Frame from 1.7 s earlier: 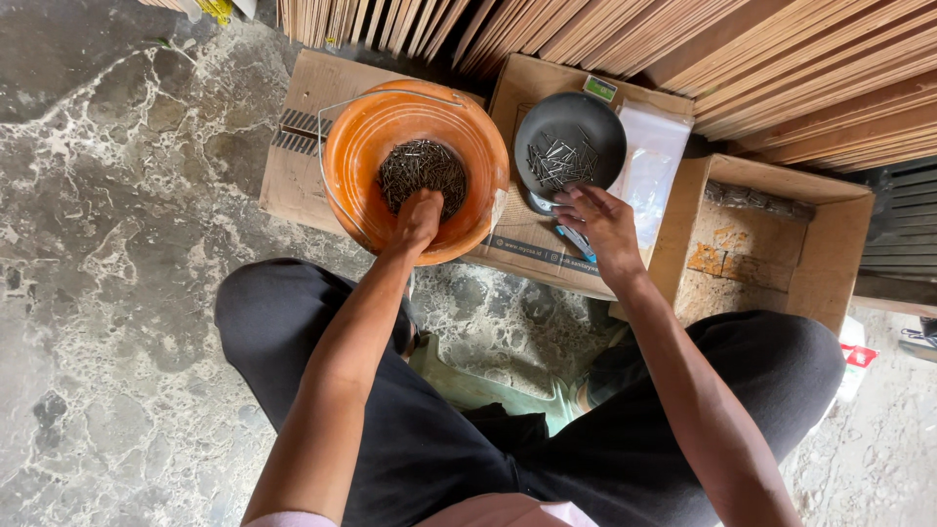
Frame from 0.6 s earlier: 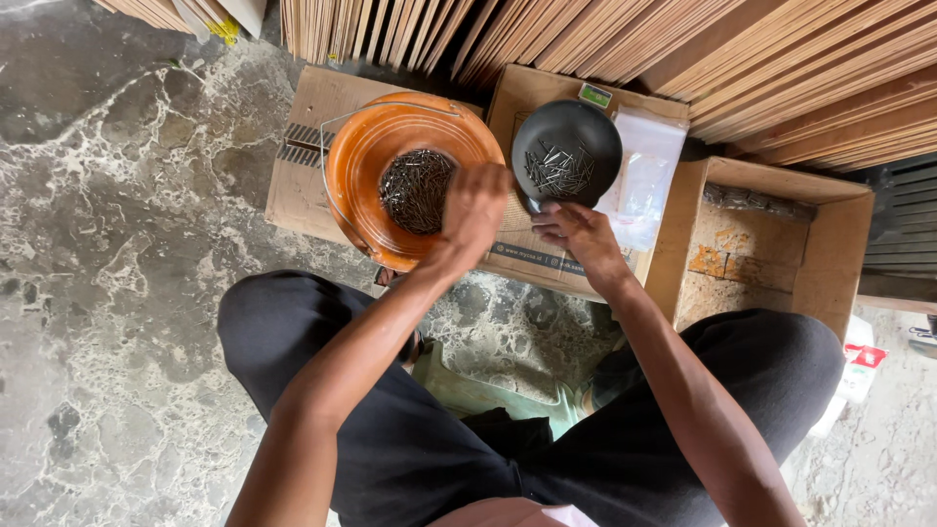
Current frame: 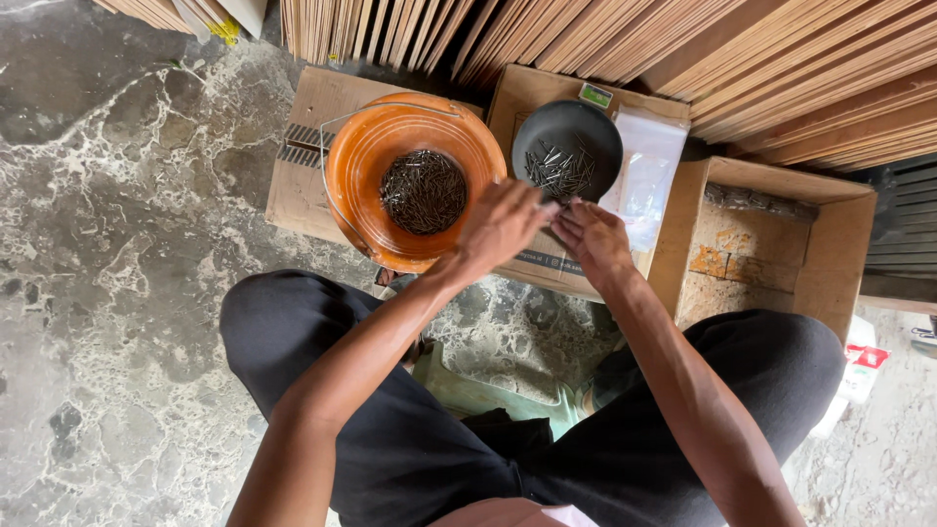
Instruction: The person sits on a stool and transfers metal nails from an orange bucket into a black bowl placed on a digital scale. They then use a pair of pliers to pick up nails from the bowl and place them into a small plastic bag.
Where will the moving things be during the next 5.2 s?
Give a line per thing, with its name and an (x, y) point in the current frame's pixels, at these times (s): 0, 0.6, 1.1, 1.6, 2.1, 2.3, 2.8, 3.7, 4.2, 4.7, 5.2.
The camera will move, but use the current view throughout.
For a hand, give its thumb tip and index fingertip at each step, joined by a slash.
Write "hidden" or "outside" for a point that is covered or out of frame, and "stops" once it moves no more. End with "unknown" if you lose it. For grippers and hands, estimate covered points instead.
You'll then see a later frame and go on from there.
left hand: (553, 211)/(545, 204) (436, 223)/(438, 219) (435, 234)/(439, 235) (443, 207)/(444, 199) (539, 225)/(553, 217) (545, 227)/(557, 210) (429, 226)/(438, 210) (436, 231)/(441, 233) (431, 195)/(430, 180) (541, 203)/(541, 198) (442, 202)/(442, 201)
right hand: (576, 204)/(567, 201) (554, 209)/(555, 191) (550, 216)/(544, 199) (547, 217)/(540, 203) (558, 205)/(540, 203) (572, 205)/(561, 201) (584, 188)/(572, 185) (583, 184)/(561, 185) (589, 182)/(568, 182) (553, 201)/(537, 202) (576, 184)/(558, 185)

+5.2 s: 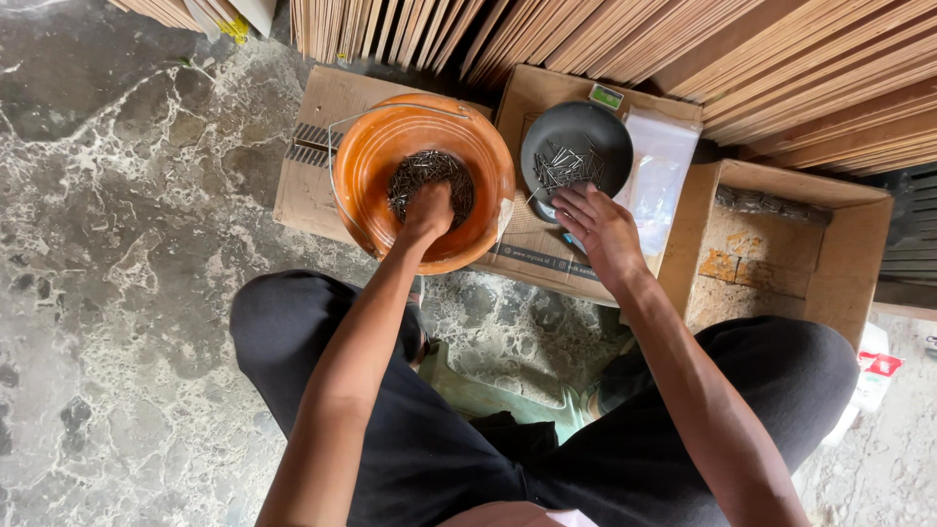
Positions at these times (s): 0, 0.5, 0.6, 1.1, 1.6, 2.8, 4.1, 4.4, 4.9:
left hand: (449, 203)/(450, 202) (443, 236)/(448, 232) (445, 224)/(445, 231) (434, 221)/(438, 207) (439, 220)/(443, 199) (495, 171)/(499, 165) (446, 221)/(448, 229) (435, 232)/(438, 229) (431, 221)/(433, 200)
right hand: (586, 188)/(568, 189) (543, 244)/(537, 232) (532, 251)/(521, 238) (516, 257)/(513, 249) (519, 269)/(520, 261) (581, 190)/(569, 180) (568, 211)/(559, 196) (570, 209)/(561, 194) (577, 209)/(564, 196)

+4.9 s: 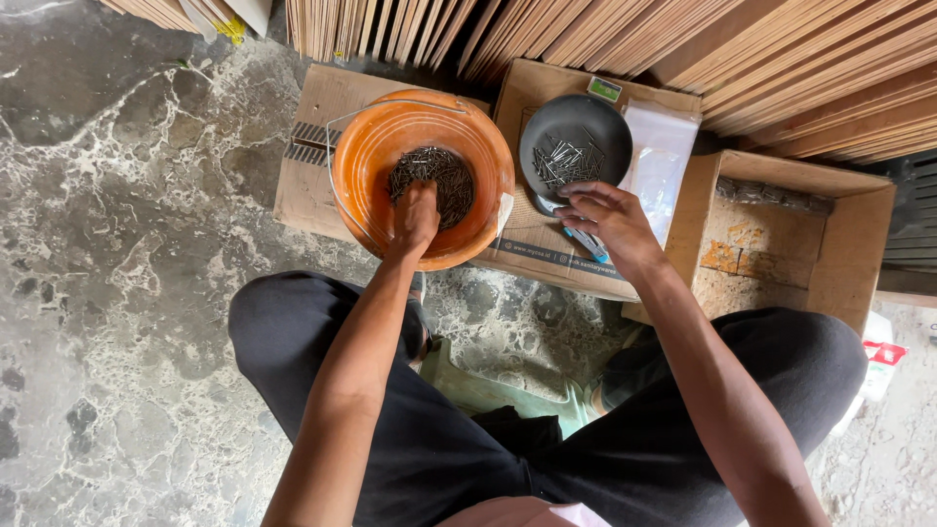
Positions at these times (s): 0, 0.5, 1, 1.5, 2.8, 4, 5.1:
small clear plastic bag: hidden hidden hidden hidden (667, 173) (663, 177) (591, 247)
pinch of metal nails: hidden (427, 164) (567, 185) (587, 166) hidden hidden hidden
left hand: (430, 217)/(431, 196) (441, 184)/(440, 174) (558, 189)/(568, 188) (462, 153)/(465, 156) (628, 242)/(655, 211) (632, 237)/(645, 208) (576, 251)/(572, 249)
right hand: (574, 201)/(561, 188) (577, 199)/(563, 187) (578, 187)/(569, 184) (594, 175)/(595, 163) (662, 199)/(669, 178) (690, 174)/(678, 179) (591, 257)/(594, 238)

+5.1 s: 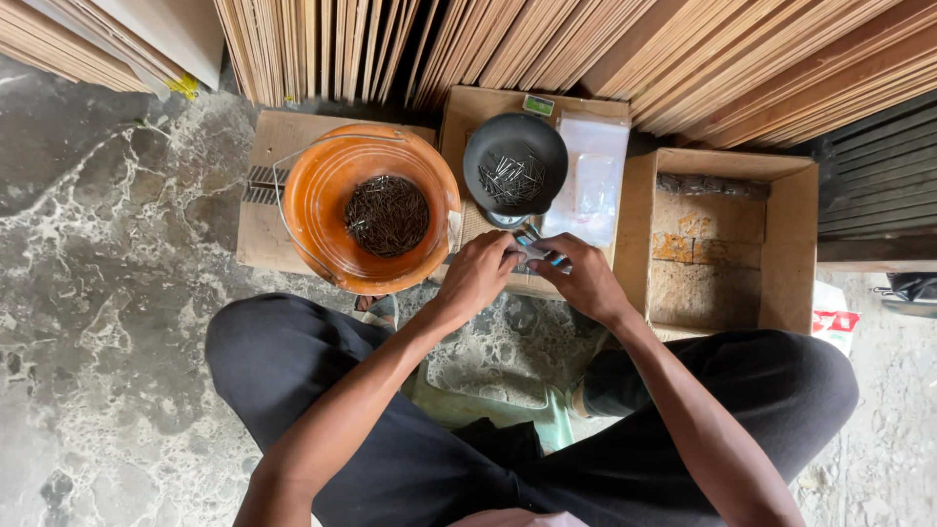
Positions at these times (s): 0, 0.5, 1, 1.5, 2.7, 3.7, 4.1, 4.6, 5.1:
small clear plastic bag: (530, 255) (528, 260) (528, 266) (533, 258) (525, 231) (519, 239) (525, 255) (523, 255) (522, 242)
left hand: (518, 260)/(514, 259) (516, 269)/(516, 258) (514, 267)/(529, 251) (511, 268)/(547, 251) (515, 254)/(512, 253) (503, 253)/(500, 252) (522, 260)/(522, 258) (524, 247)/(526, 241) (515, 231)/(526, 227)
right hand: (530, 263)/(531, 245) (534, 262)/(530, 258) (538, 264)/(536, 261) (537, 270)/(539, 265) (534, 254)/(548, 246) (535, 257)/(544, 248) (534, 255)/(539, 260) (530, 250)/(530, 254) (544, 237)/(539, 243)

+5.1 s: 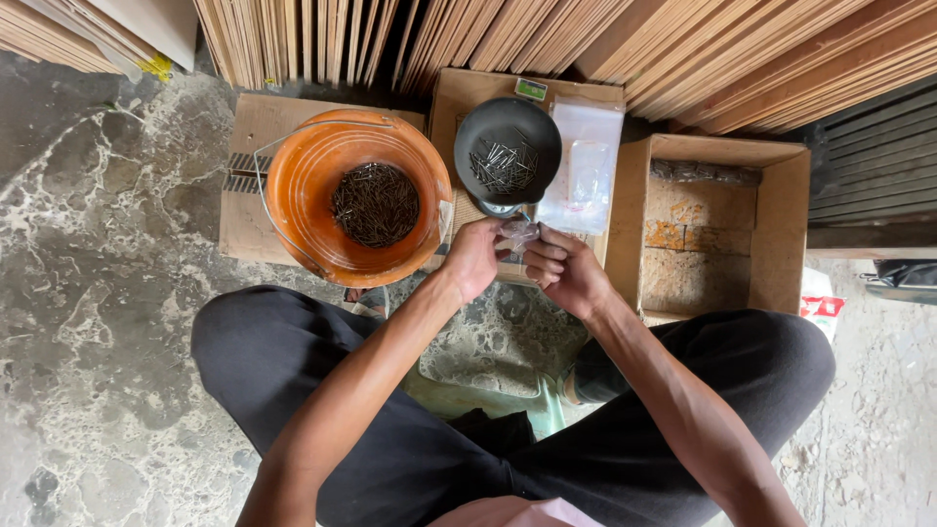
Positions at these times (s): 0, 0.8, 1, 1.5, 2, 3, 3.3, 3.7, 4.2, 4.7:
left hand: (509, 223)/(521, 218) (503, 245)/(504, 238) (504, 249)/(508, 235) (511, 246)/(518, 245) (511, 237)/(509, 251) (520, 232)/(518, 238) (517, 234)/(521, 232) (494, 228)/(498, 238) (507, 235)/(508, 250) (513, 241)/(504, 239)
right hand: (540, 229)/(535, 236) (522, 244)/(525, 241) (522, 247)/(535, 233) (538, 234)/(551, 228) (536, 241)/(546, 235) (544, 213)/(547, 221) (545, 214)/(548, 220) (519, 248)/(537, 221) (527, 246)/(531, 225) (535, 245)/(532, 228)

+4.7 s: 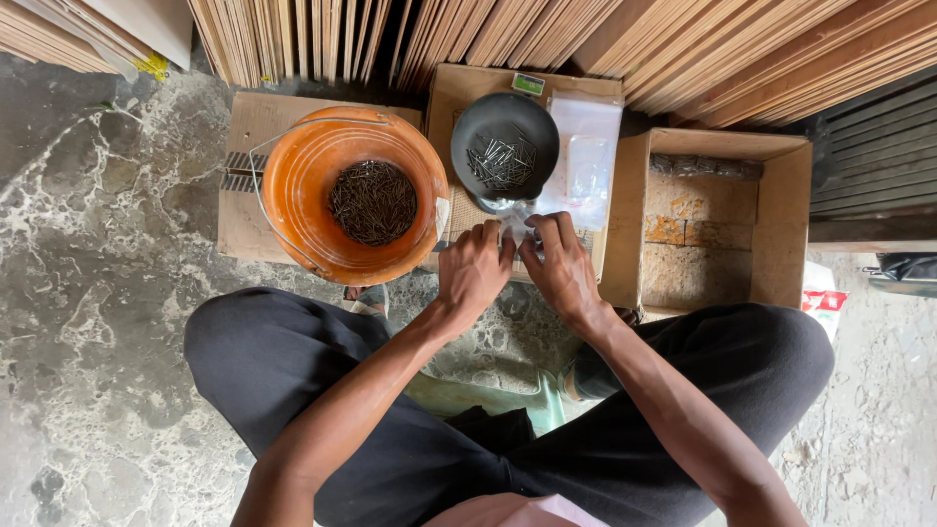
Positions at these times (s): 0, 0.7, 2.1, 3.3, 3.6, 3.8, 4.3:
small clear plastic bag: (517, 225) (516, 229) (519, 250) (501, 250) stops
left hand: (508, 237)/(500, 236) (506, 241)/(497, 252) (488, 257)/(492, 258) (471, 257)/(486, 258) (474, 251)/(485, 254) stops
right hand: (531, 241)/(527, 224) (524, 241)/(535, 225) (530, 217)/(536, 214) (503, 249)/(499, 243) stops

